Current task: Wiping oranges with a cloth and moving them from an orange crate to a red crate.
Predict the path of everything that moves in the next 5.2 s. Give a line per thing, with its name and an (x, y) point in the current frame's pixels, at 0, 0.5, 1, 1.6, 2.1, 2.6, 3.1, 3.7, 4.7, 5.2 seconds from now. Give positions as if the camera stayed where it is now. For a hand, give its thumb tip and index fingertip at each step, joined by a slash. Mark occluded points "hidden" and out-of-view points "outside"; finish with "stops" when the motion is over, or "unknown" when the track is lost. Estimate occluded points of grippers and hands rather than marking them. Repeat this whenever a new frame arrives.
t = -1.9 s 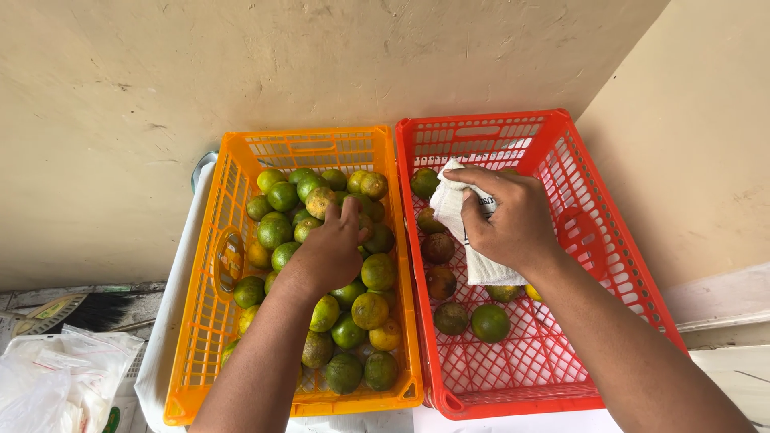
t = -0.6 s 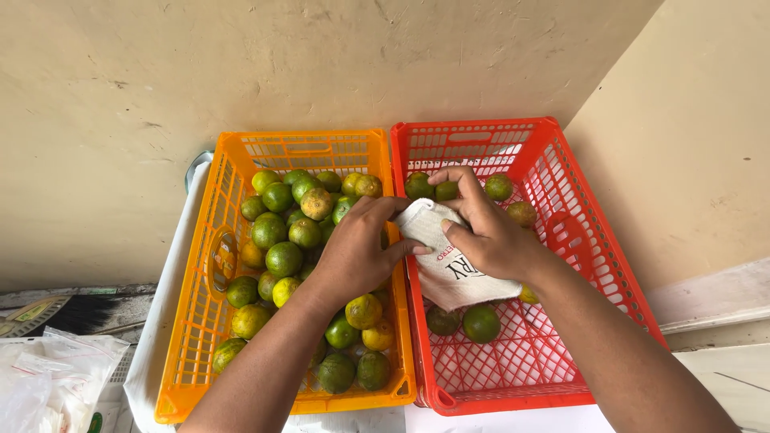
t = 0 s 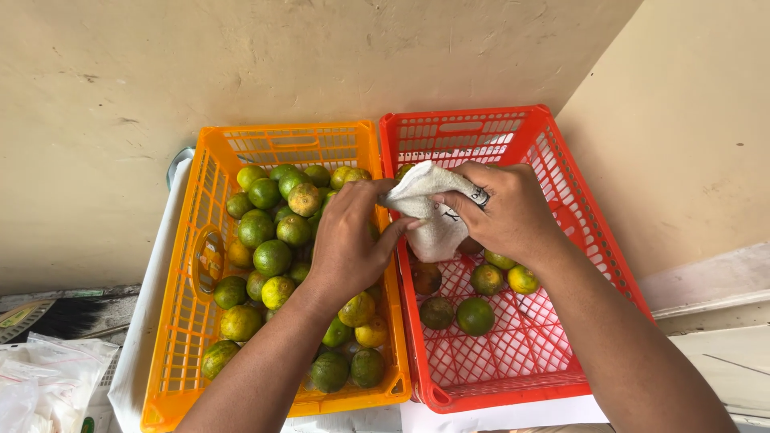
white cloth with black lettering: (433, 210) (442, 185) (491, 207) (493, 221) (488, 229) (440, 198) (459, 225) (416, 198) (436, 248) (438, 246)
mottled yellow-green orange: (500, 256) (500, 256) (500, 256) (491, 259) (484, 255) (439, 217) (407, 199) (390, 193) (407, 192) (411, 190)
left hand: (415, 222)/(397, 190) (392, 195)/(380, 167) (388, 199)/(387, 194) (384, 195)/(383, 194) (395, 201)/(393, 200) (440, 251)/(416, 188) (422, 217)/(393, 175) (409, 209)/(388, 177) (412, 215)/(395, 178) (412, 216)/(393, 170)
right hand: (439, 197)/(446, 191) (465, 173)/(467, 164) (503, 273)/(499, 236) (490, 271)/(493, 224) (471, 267)/(482, 208) (433, 226)/(431, 192) (460, 177)/(455, 167) (429, 214)/(403, 182) (431, 205)/(413, 173) (440, 198)/(419, 170)

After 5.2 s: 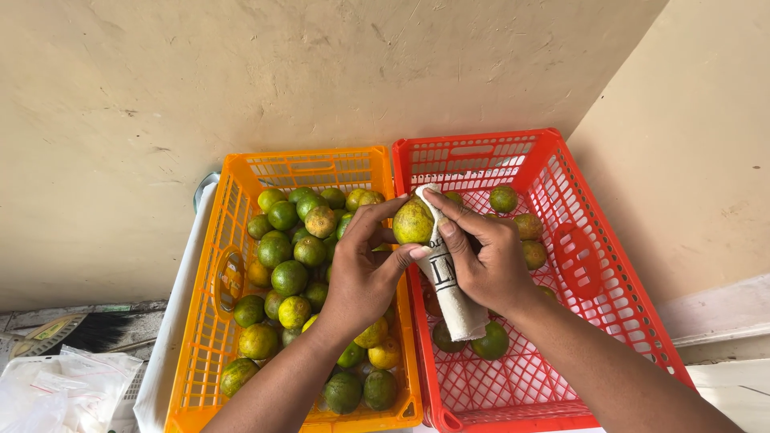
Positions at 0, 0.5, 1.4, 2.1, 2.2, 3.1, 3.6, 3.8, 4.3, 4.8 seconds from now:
white cloth with black lettering: (446, 271) (427, 267) (419, 270) (422, 269) (424, 269) (415, 269) (420, 271) (436, 271) (421, 268) (422, 264)
mottled yellow-green orange: (414, 223) (404, 216) (390, 219) (385, 208) (389, 211) (394, 219) (397, 222) (407, 227) (396, 216) (401, 213)
left hand: (421, 241)/(402, 196) (413, 228)/(400, 199) (368, 217)/(377, 194) (370, 219)/(370, 188) (374, 219)/(377, 189) (388, 214)/(389, 202) (400, 223)/(391, 202) (414, 238)/(413, 205) (382, 221)/(389, 188) (398, 227)/(394, 193)
right hand: (448, 224)/(427, 197) (433, 231)/(415, 204) (414, 239)/(392, 208) (414, 239)/(394, 203) (418, 234)/(398, 199) (417, 235)/(400, 189) (427, 235)/(412, 200) (435, 220)/(414, 195) (423, 236)/(398, 207) (426, 225)/(401, 191)

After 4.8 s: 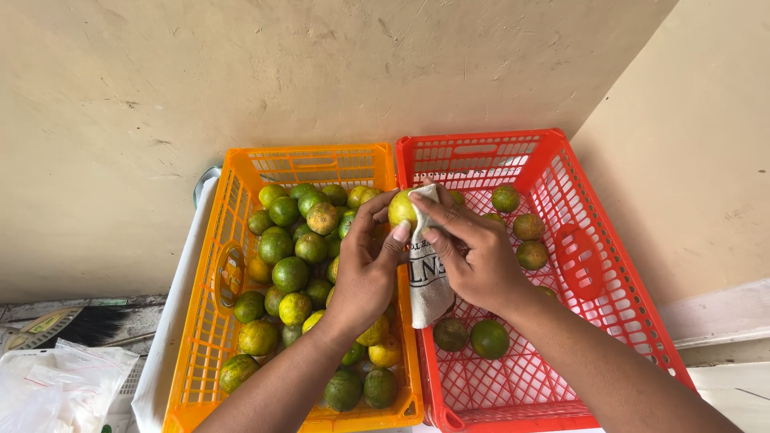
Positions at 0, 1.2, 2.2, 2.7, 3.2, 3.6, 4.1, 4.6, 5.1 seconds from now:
left hand: (403, 225)/(399, 191) (415, 232)/(405, 204) (396, 210)/(395, 203) (406, 220)/(408, 203) (403, 225)/(405, 185) (397, 223)/(392, 184) (392, 219)/(395, 189) (388, 217)/(390, 197) (381, 217)/(390, 199)
right hand: (432, 223)/(408, 188) (448, 217)/(426, 181) (424, 237)/(412, 197) (434, 229)/(433, 190) (441, 220)/(427, 187) (433, 228)/(419, 189) (417, 245)/(400, 208) (424, 237)/(412, 200) (429, 226)/(414, 192)

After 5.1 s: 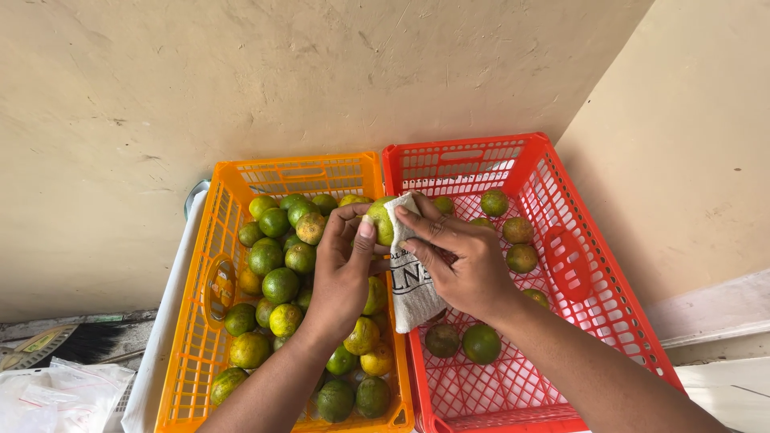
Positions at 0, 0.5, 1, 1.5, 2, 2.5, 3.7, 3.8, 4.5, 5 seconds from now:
white cloth with black lettering: (413, 267) (423, 275) (412, 276) (408, 279) (422, 283) (417, 279) (417, 279) (410, 277) (418, 273) (422, 279)
left hand: (365, 226)/(374, 207) (388, 237)/(385, 197) (391, 231)/(384, 202) (369, 220)/(385, 216) (395, 239)/(390, 205) (396, 236)/(394, 199) (373, 226)/(389, 209) (370, 224)/(388, 200) (393, 238)/(391, 200) (386, 233)/(381, 202)
right hand: (411, 233)/(393, 201) (424, 227)/(408, 191) (416, 239)/(400, 204) (404, 253)/(385, 216) (421, 234)/(407, 198) (422, 233)/(410, 199) (415, 239)/(400, 205) (411, 244)/(393, 208) (421, 228)/(405, 193) (421, 239)/(411, 205)

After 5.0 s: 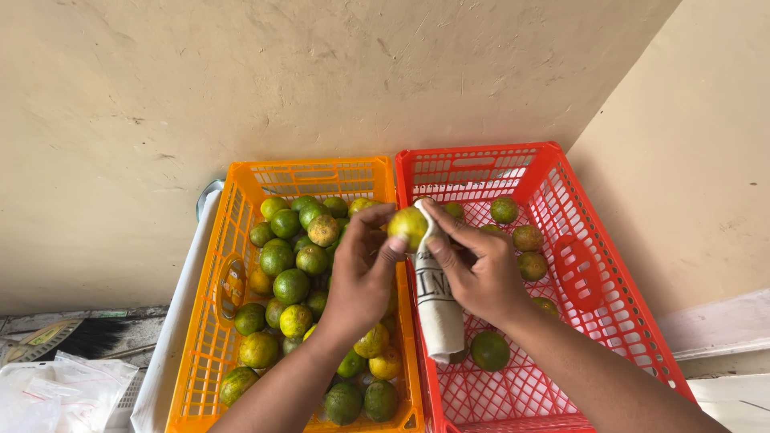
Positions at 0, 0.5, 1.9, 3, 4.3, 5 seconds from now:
left hand: (400, 237)/(396, 206) (388, 223)/(400, 215) (398, 238)/(387, 198) (386, 227)/(399, 218) (397, 233)/(391, 207) (412, 241)/(403, 205)
right hand: (435, 244)/(426, 210) (433, 244)/(420, 214) (429, 242)/(417, 205) (425, 245)/(407, 214) (428, 244)/(412, 203) (427, 243)/(415, 204)

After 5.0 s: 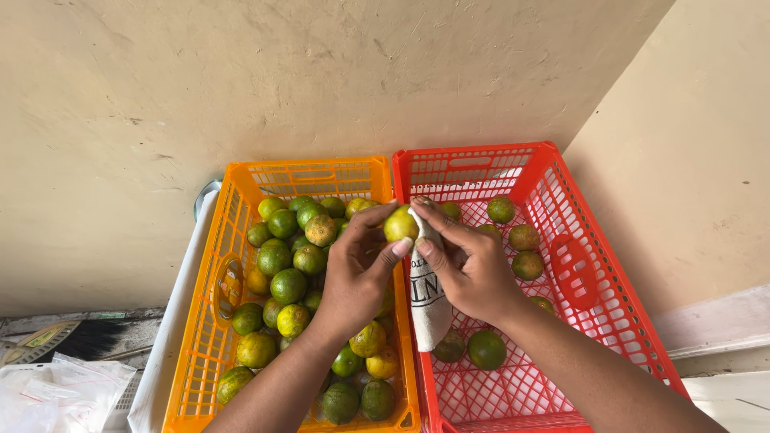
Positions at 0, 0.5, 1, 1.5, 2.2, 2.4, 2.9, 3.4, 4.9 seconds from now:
white cloth with black lettering: (427, 281) (429, 282) (427, 288) (428, 288) (432, 293) (429, 291) (438, 286) (446, 252) (480, 221)
mottled yellow-green orange: (403, 226) (402, 227) (399, 241) (396, 237) (396, 243) (398, 236) (404, 236) (396, 235) (380, 389)
left hand: (408, 241)/(399, 205) (401, 237)/(396, 200) (367, 222)/(383, 220) (366, 219)/(390, 217) (361, 222)/(379, 212) (388, 227)/(398, 213) (404, 243)/(400, 209) (378, 224)/(383, 202) (396, 361)/(392, 328)
right hand: (422, 242)/(410, 204) (419, 249)/(401, 209) (413, 259)/(394, 222) (414, 255)/(393, 218) (414, 256)/(394, 214) (415, 250)/(400, 210) (433, 235)/(410, 200) (447, 246)/(422, 196) (490, 210)/(467, 168)

